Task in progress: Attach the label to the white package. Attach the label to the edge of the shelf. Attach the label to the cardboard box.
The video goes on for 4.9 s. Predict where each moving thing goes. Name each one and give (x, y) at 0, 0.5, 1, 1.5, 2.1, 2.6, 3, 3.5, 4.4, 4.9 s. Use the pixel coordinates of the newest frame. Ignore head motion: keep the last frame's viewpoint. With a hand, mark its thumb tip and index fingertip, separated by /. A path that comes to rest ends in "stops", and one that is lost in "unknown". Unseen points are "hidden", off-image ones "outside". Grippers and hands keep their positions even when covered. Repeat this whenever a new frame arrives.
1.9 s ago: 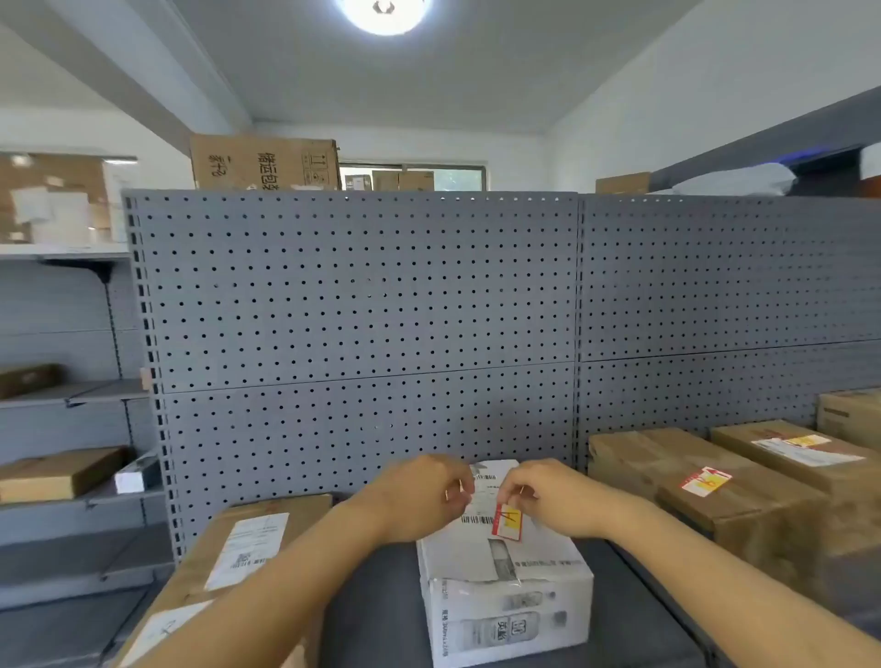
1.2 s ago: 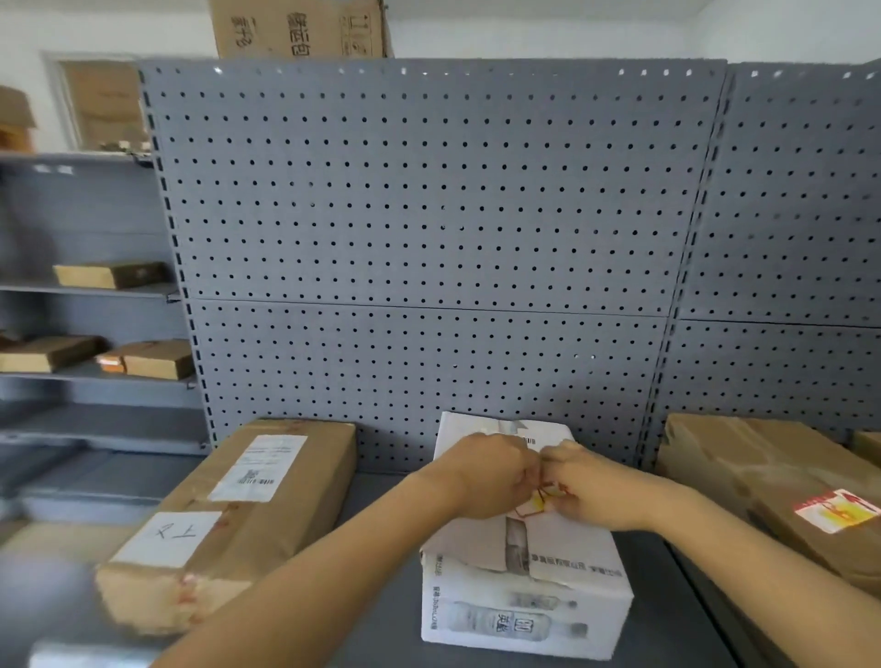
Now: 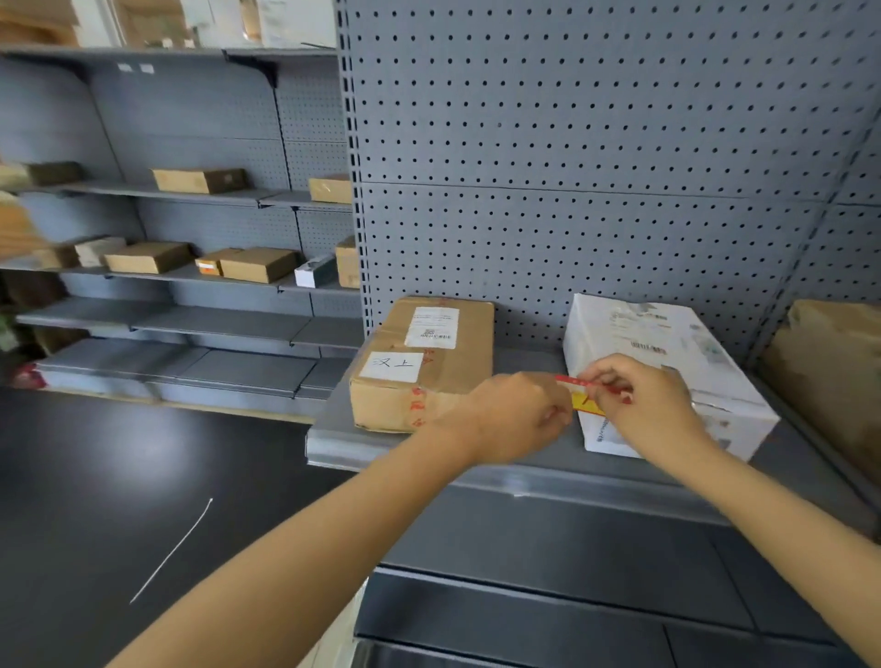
red and yellow label marked A: (584, 395) (496, 480) (461, 463) (436, 429) (429, 431) (419, 456) (411, 454) (398, 445) hidden hidden
left hand: (560, 417)/(559, 420) (446, 500)/(458, 480) (425, 493)/(439, 454) (400, 479)/(419, 453) (386, 471)/(404, 448) (380, 486)/(402, 455) (375, 492)/(395, 466) (440, 499)/(459, 473) outside outside
right hand: (591, 391)/(579, 383) (504, 476)/(497, 472) (474, 459)/(463, 455) (448, 429)/(443, 423) (439, 430)/(432, 423) (422, 448)/(415, 447) (415, 446)/(412, 446) (480, 468)/(479, 467) outside outside

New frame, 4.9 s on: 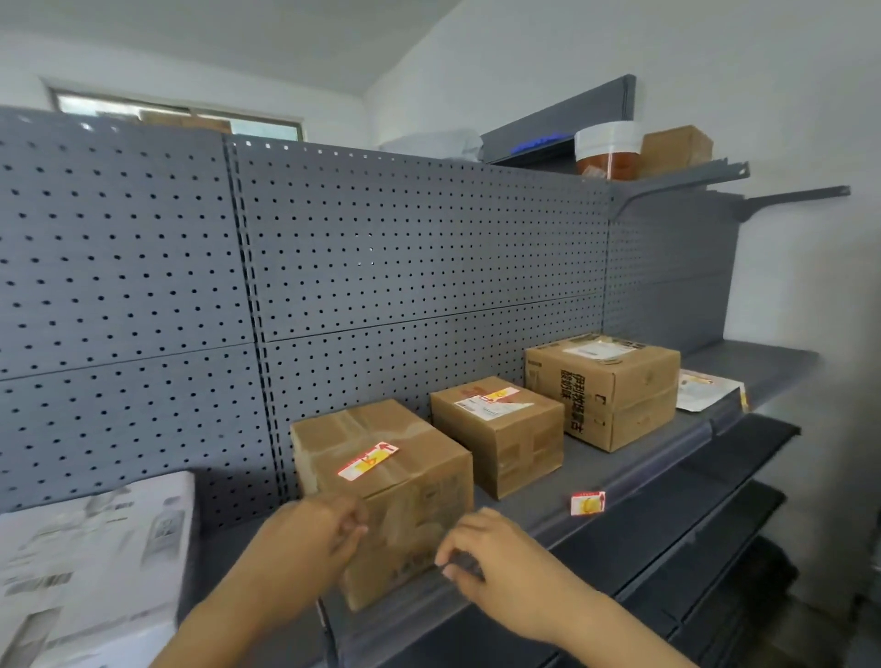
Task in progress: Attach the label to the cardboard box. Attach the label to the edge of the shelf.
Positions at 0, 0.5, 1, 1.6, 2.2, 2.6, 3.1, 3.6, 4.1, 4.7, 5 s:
red and yellow label marked B: (368, 461) (370, 460) (371, 456) (321, 558) outside outside outside outside outside outside outside
left hand: (369, 522)/(373, 524) (355, 431)/(359, 436) (346, 430)/(347, 433) (256, 615)/(266, 613) outside outside outside outside outside outside outside
right hand: (438, 559)/(430, 554) (383, 444)/(374, 440) (367, 455)/(352, 436) (324, 551)/(311, 554) outside outside outside outside outside outside outside

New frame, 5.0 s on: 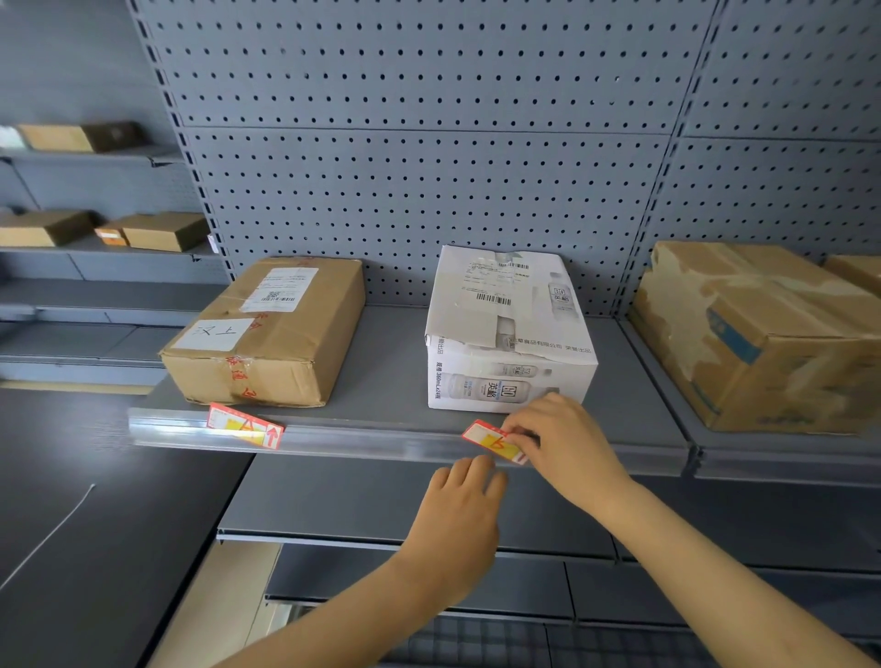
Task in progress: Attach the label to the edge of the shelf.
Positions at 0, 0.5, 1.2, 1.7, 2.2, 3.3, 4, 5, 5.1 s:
red and yellow label marked C: hidden hidden outside outside outside outside outside (802, 445) (796, 452)
left hand: (480, 549)/(494, 502) (487, 518)/(500, 493) (656, 505)/(671, 488) outside outside outside outside/(865, 512) (767, 519)/(787, 496) (767, 503)/(786, 482)
right hand: (508, 438)/(504, 434) (511, 433)/(501, 417) (760, 509)/(749, 482) outside outside outside outside (832, 446)/(832, 437) (825, 451)/(820, 441)

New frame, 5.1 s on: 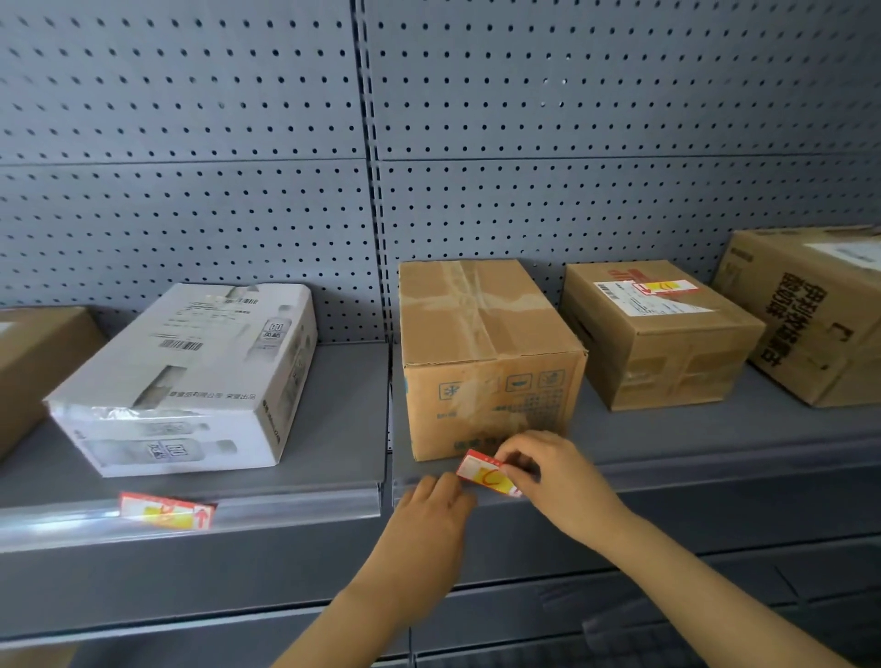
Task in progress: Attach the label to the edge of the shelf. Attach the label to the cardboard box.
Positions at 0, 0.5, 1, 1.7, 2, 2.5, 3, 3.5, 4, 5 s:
red and yellow label marked C: (491, 474) (486, 484) (516, 485) (490, 484) stops
red and yellow label marked D: (666, 287) (666, 287) (666, 287) (666, 287) (657, 287) (675, 326) (696, 323) (720, 405) (734, 427) (732, 459)
left hand: (448, 536)/(472, 509) (452, 550)/(464, 523) (511, 523)/(511, 516) (660, 447)/(645, 448) (686, 420)/(675, 420) (682, 417)/(678, 413) (692, 427)/(686, 433) (710, 487)/(704, 485) (703, 516)/(713, 476) (723, 511)/(731, 474)
right hand: (502, 473)/(495, 464) (500, 486)/(484, 473) (545, 471)/(530, 450) (712, 363)/(699, 357) (687, 291)/(674, 276) (703, 332)/(688, 315) (742, 343)/(723, 317) (752, 410)/(743, 382) (761, 419)/(758, 417) (732, 449)/(727, 445)

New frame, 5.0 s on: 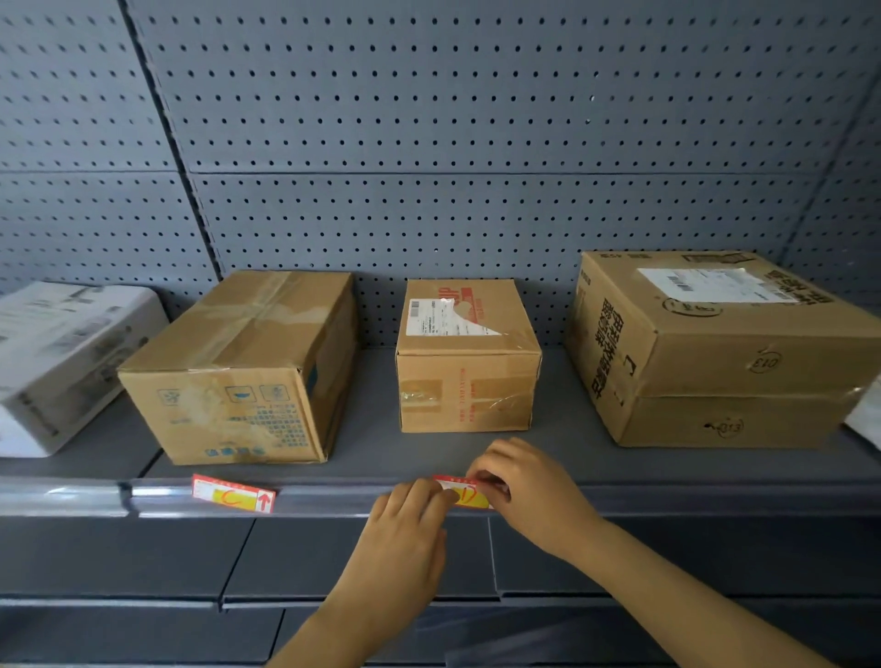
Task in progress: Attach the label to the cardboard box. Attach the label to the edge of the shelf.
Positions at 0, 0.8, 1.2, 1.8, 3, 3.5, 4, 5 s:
red and yellow label marked E: outside outside outside outside outside outside outside (765, 462)
left hand: (442, 548)/(459, 509) (619, 497)/(631, 485) (857, 503)/(874, 497) outside outside outside outside/(869, 473) (727, 527)/(735, 497)
right hand: (475, 482)/(470, 477) (682, 481)/(671, 467) outside outside outside outside outside (789, 462)/(780, 450)

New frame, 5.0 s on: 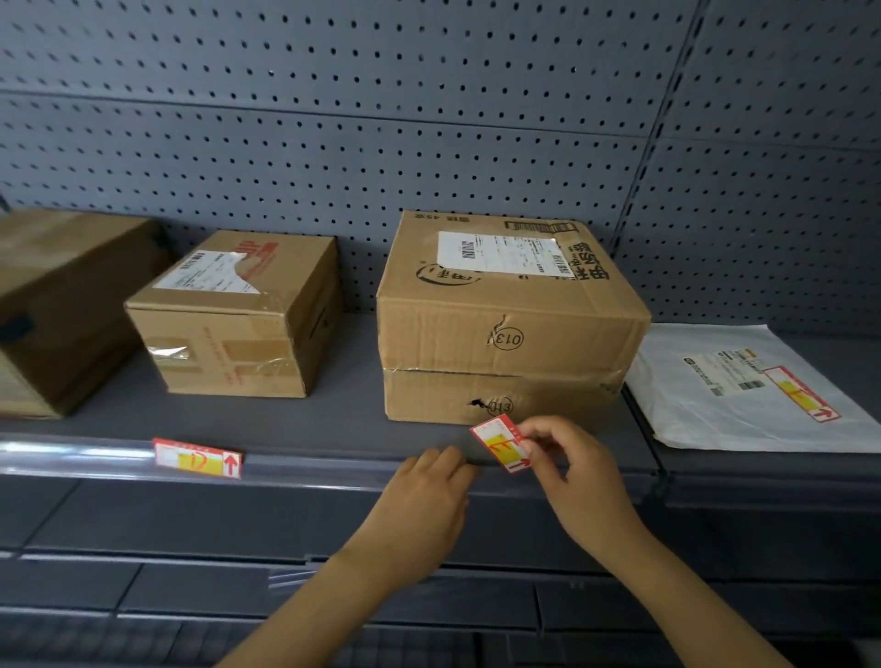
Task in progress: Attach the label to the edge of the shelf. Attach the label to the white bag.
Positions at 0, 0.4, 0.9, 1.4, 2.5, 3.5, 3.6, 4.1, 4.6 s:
red and yellow label marked E: (504, 443) (499, 441) (488, 465) (483, 473) hidden hidden hidden hidden (688, 464)
red and yellow label marked F: (800, 394) (800, 394) (800, 394) (800, 394) (797, 391) (816, 406) (828, 416) (803, 477) (771, 477)
left hand: (455, 507)/(477, 477) (433, 557)/(467, 495) (443, 567)/(481, 496) (441, 519)/(467, 493) (711, 450)/(714, 458) (738, 471)/(738, 489) (743, 481)/(742, 497) (734, 584)/(750, 517) (744, 575)/(758, 520)
right hand: (523, 445)/(513, 432) (516, 443)/(508, 430) (501, 465)/(498, 458) (505, 489)/(474, 457) (813, 405)/(811, 389) (852, 401)/(845, 388) (871, 413)/(868, 397) (853, 477)/(842, 458) (823, 475)/(816, 462)

